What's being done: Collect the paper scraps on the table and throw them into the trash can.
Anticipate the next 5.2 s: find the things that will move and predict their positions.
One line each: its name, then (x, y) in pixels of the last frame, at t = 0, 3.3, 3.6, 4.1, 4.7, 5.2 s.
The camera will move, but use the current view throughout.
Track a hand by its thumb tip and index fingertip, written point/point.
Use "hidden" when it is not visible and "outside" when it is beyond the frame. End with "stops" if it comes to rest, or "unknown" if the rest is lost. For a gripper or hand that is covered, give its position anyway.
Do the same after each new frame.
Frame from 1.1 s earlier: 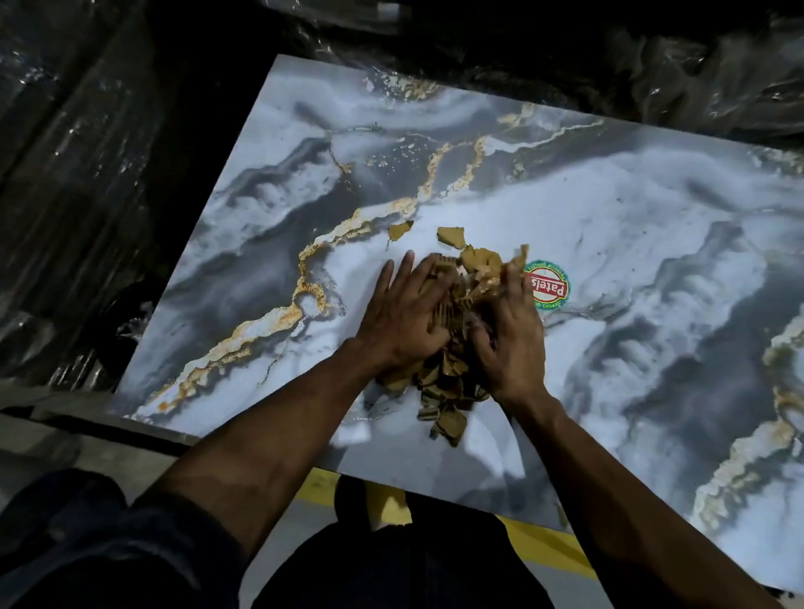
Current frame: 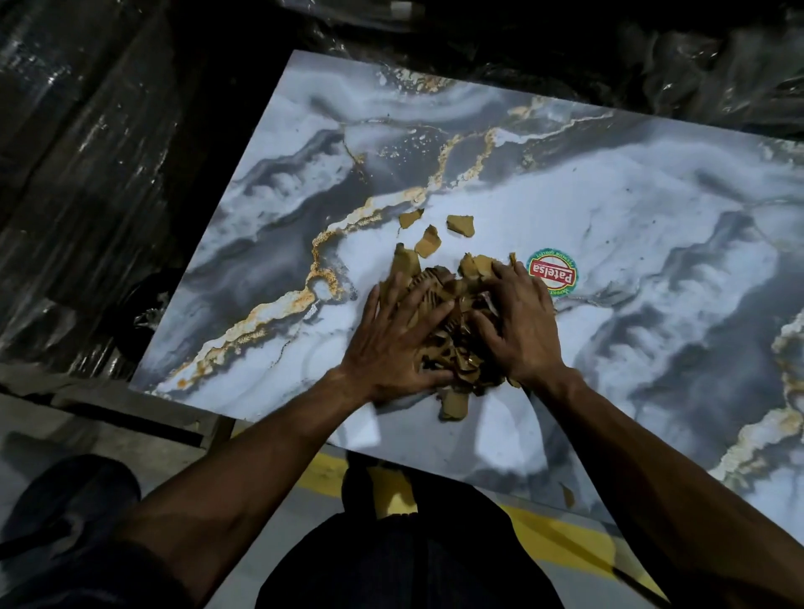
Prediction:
pile of brown paper scraps: (457, 324) (166, 308) (162, 306) (161, 316) stops
ridged brown paper scrap: (461, 225) (461, 225) (461, 225) (461, 225) (461, 225) (435, 244)
left hand: (452, 375)/(448, 298) (130, 284)/(147, 293) (130, 302)/(137, 300) (72, 211)/(89, 211) (271, 178)/(275, 170) (408, 219)/(417, 204)
right hand: (476, 312)/(482, 285) (170, 283)/(169, 291) (167, 278)/(170, 285) (89, 194)/(116, 200) (428, 174)/(444, 175) (447, 266)/(451, 251)

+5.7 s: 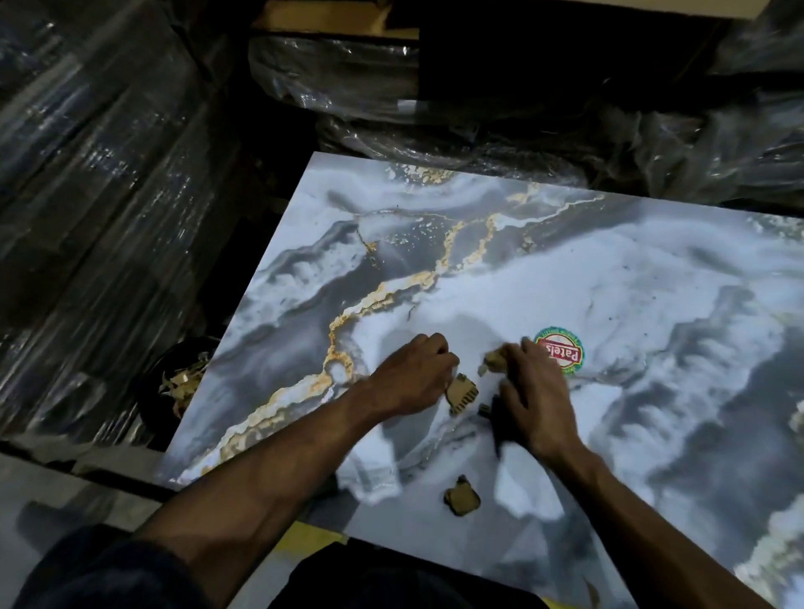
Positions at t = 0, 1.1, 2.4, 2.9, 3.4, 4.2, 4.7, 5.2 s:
small brown paper scrap: hidden (461, 437) (413, 421) (415, 425) (411, 423) (305, 392) (146, 381) (109, 386)
ridged brown paper scrap: (461, 392) (461, 392) (461, 392) (453, 386) (442, 397) (402, 361) (255, 333) hidden
left hand: (443, 371)/(441, 375) (468, 474)/(471, 384) (385, 438)/(387, 429) (391, 436)/(404, 419) (353, 437)/(372, 436) (297, 393)/(303, 376) (149, 372)/(142, 358) (109, 384)/(109, 373)
right hand: (508, 378)/(505, 356) (495, 508)/(510, 495) (475, 441)/(485, 451) (448, 409)/(459, 406) (433, 410)/(437, 394) (382, 367)/(387, 358) (246, 340)/(235, 338) (146, 355)/(141, 356)

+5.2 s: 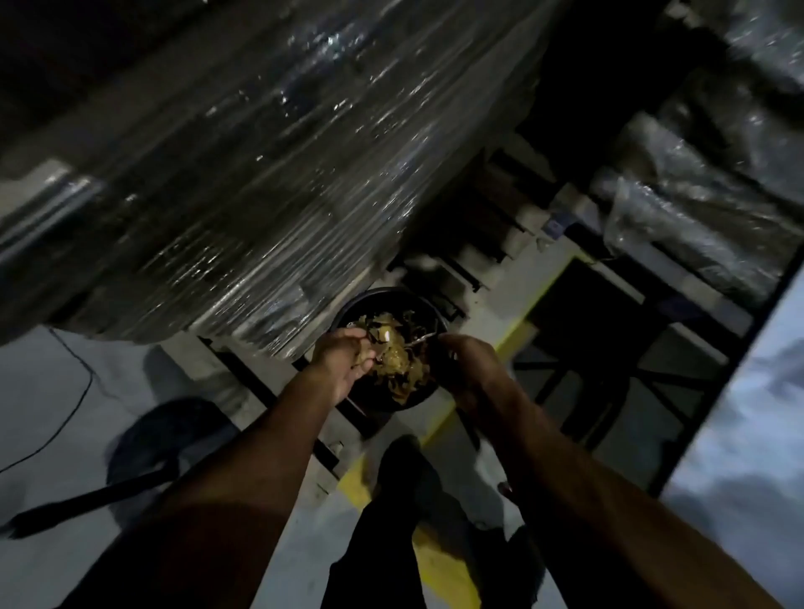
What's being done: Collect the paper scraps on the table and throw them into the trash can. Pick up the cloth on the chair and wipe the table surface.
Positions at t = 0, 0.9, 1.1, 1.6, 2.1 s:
left hand: (357, 344)/(368, 335) (386, 308)/(397, 310) (447, 322)/(453, 313) outside unknown
right hand: (435, 346)/(429, 345) (489, 326)/(455, 332) (585, 364)/(552, 362) outside unknown

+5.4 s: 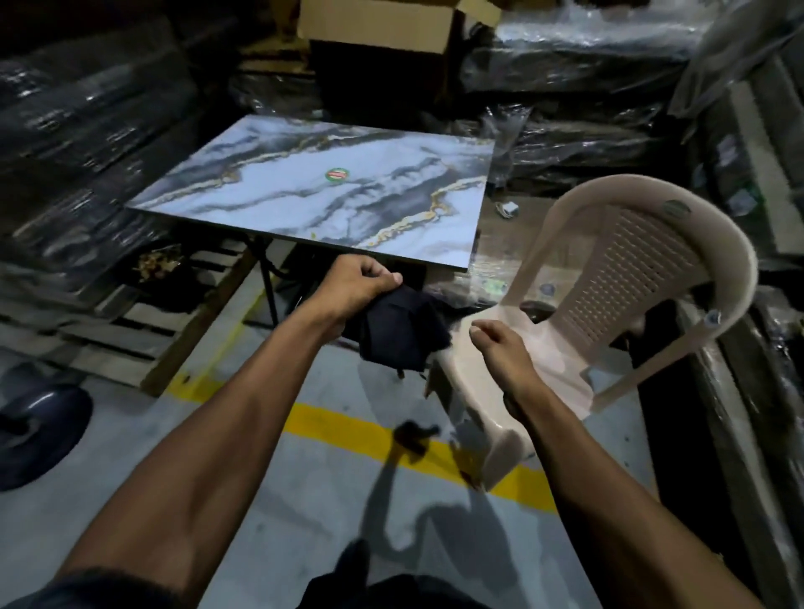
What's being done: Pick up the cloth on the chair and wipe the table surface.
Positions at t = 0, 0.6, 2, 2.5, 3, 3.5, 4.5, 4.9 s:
dark cloth: (402, 326) (391, 377) (275, 362) (322, 280) (364, 211) (376, 219) (439, 226) (359, 227)
left hand: (399, 277)/(391, 287) (359, 310)/(361, 329) (218, 306)/(218, 314) (282, 229)/(274, 229) (326, 170)/(318, 158) (310, 208)/(304, 199) (311, 193)/(308, 186) (305, 181)/(299, 178)
right hand: (474, 328)/(469, 329) (410, 357)/(402, 350) (348, 301)/(349, 303) (374, 226)/(374, 230) (409, 172)/(412, 175) (347, 213)/(360, 200) (419, 215)/(439, 207) (337, 220)/(356, 211)

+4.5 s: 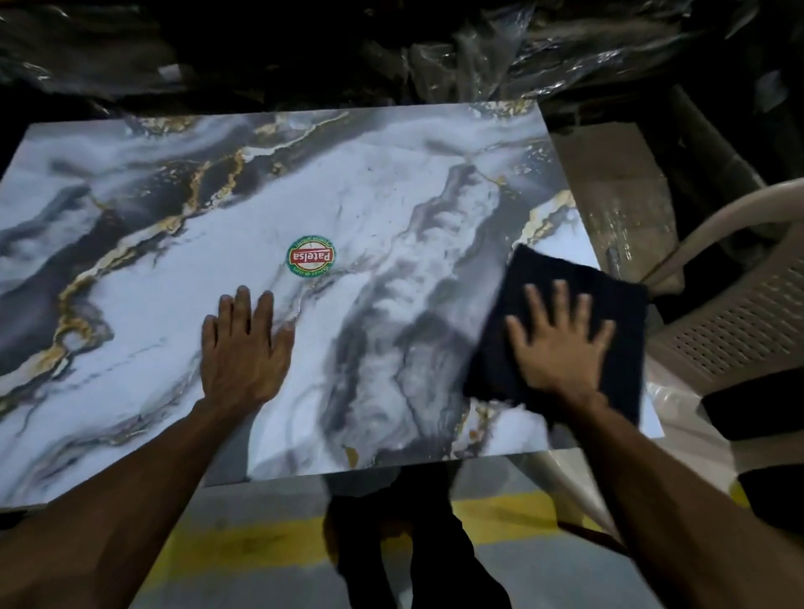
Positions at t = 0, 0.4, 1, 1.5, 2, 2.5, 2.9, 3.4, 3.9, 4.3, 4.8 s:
dark cloth: (560, 337) (414, 378) (523, 291) (453, 167) (362, 240) (508, 145) (342, 150) (303, 150) (271, 159) (88, 175) (260, 194)
left hand: (285, 328)/(263, 299) (257, 300)/(233, 282) (281, 273)/(258, 265) (283, 252)/(262, 239) (284, 250)/(262, 239) (289, 248)/(266, 244) (286, 245)/(249, 228) (85, 218)/(74, 215) (1, 215)/outside outside outside
right hand: (514, 321)/(534, 288) (369, 379)/(386, 334) (476, 272)/(487, 255) (420, 160)/(431, 139) (323, 238)/(328, 207) (500, 129)/(521, 118) (307, 145)/(317, 123) (267, 144)/(289, 124) (234, 148)/(259, 129) (31, 176)/(50, 150) (222, 185)/(242, 160)

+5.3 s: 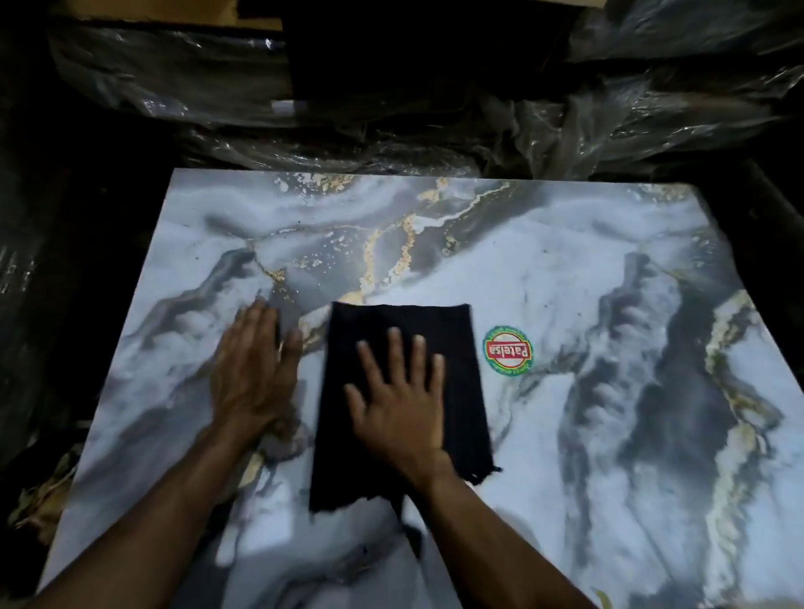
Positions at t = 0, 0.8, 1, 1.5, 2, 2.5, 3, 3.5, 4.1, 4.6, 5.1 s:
dark cloth: (402, 402) (423, 522) (592, 512) (486, 554) (251, 554) (452, 460) (170, 442) (418, 358) (180, 317) (136, 593) outside
left hand: (292, 329)/(270, 319) (314, 534)/(272, 470) (313, 511)/(274, 466) (318, 501)/(282, 461) (92, 463)/(119, 455) (25, 434)/(139, 457) (6, 433)/(123, 439) (67, 366)/(159, 385) (23, 392)/(119, 383) outside/(18, 418) (12, 508)/(87, 484)
right hand: (354, 394)/(368, 356) (367, 552)/(370, 489) (546, 501)/(556, 449) (431, 577)/(429, 508) (186, 566)/(207, 496) (410, 431)/(446, 398) (99, 449)/(121, 396) (377, 332)/(412, 308) (110, 333)/(118, 296) outside outside

